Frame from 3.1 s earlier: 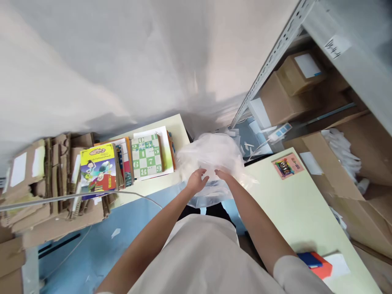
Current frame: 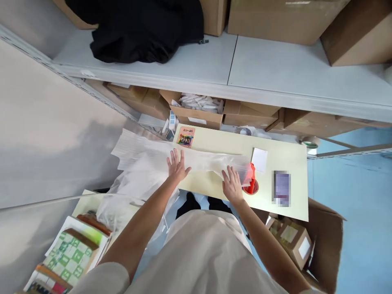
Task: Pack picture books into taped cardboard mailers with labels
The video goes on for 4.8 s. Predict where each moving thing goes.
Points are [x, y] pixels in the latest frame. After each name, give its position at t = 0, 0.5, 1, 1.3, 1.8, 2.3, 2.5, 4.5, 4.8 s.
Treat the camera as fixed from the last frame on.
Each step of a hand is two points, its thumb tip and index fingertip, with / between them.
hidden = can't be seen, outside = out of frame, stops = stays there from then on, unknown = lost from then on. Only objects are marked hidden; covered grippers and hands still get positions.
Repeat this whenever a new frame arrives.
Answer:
small pink picture book: [186, 136] [186, 136] [186, 138] [201, 151] [221, 179] [221, 179] [220, 178] [222, 173] [215, 171]
white foam wrapping sheet: [184, 162] [186, 175] [183, 172] [183, 172] [183, 172] [184, 172] [184, 172] [190, 166] [188, 165]
left hand: [190, 168]/[182, 151] [184, 178]/[173, 162] [182, 142]/[182, 139] [192, 160]/[193, 156] [213, 190]/[216, 178] [214, 196]/[217, 181] [216, 197]/[217, 180] unknown
right hand: [225, 180]/[223, 169] [210, 181]/[216, 169] unknown

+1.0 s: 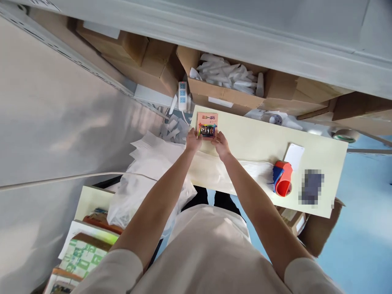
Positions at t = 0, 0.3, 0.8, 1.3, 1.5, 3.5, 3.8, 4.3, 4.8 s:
small pink picture book: [207, 126] [228, 147] [247, 177] [246, 176] [246, 176] [253, 173] [243, 169] [242, 170] hidden
white foam wrapping sheet: [205, 170] [205, 170] [205, 170] [204, 167] [203, 167] [214, 164] [208, 160] [210, 160] [219, 164]
left hand: [204, 132]/[201, 127] [218, 158]/[219, 152] [239, 189]/[242, 176] [240, 195]/[242, 178] [241, 196]/[242, 178] unknown

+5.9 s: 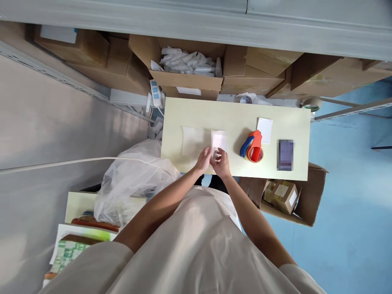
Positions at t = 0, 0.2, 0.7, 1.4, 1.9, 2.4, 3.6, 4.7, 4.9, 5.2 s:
white foam wrapping sheet: [206, 144] [207, 143] [220, 148] [208, 151] [185, 118] [178, 107] stops
left hand: [212, 147]/[215, 149] [207, 146]/[209, 149] [223, 156]/[223, 155] [204, 157]/[199, 153] [184, 132]/[177, 127] [176, 123]/[169, 118] [164, 232]/[160, 223] outside outside outside
right hand: [211, 160]/[217, 150] [212, 161]/[218, 151] [232, 162]/[235, 155] [216, 165]/[221, 156] [192, 139]/[193, 128] [187, 129]/[187, 118] [181, 201]/[179, 193] outside outside outside

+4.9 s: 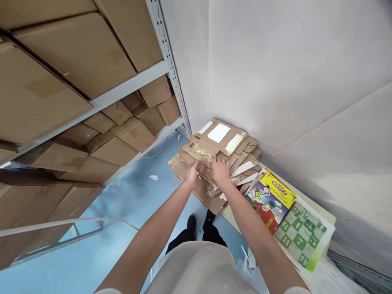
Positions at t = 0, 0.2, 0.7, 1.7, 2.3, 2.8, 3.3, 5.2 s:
small cardboard mailer box: [214, 142] [210, 144] [168, 201] hidden hidden hidden hidden hidden
left hand: [198, 161]/[198, 164] [196, 160]/[196, 162] [157, 180]/[159, 174] unknown
right hand: [210, 170]/[212, 162] [207, 171]/[209, 166] [214, 225]/[223, 210] unknown

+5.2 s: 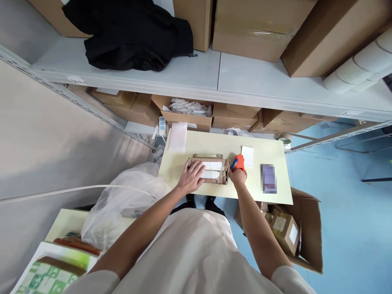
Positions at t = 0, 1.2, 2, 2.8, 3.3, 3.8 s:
orange and blue tape dispenser: hidden [227, 165] [234, 171] [235, 172] [238, 172] [247, 175]
left hand: [203, 180]/[206, 167] [210, 160]/[213, 164] [177, 169]/[180, 172] [204, 186]/[209, 160] [215, 187]/[224, 168] [221, 187]/[229, 171]

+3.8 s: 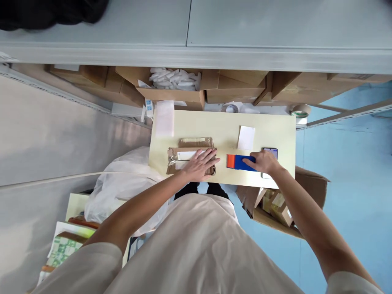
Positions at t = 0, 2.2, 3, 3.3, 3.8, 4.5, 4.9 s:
orange and blue tape dispenser: [241, 163] hidden [230, 169] stops
white foam wrapping sheet: [165, 118] [165, 118] [165, 118] [165, 118] [163, 119] [152, 122] [193, 136]
small cardboard mailer box: [191, 158] [195, 160] [198, 153] [197, 143] [195, 142] [191, 143] [194, 148]
left hand: [210, 176]/[219, 160] [178, 163]/[170, 143] [184, 166]/[179, 153] [187, 162]/[181, 144] [156, 136]/[160, 134] [137, 135]/[136, 131] [175, 135]/[177, 128]

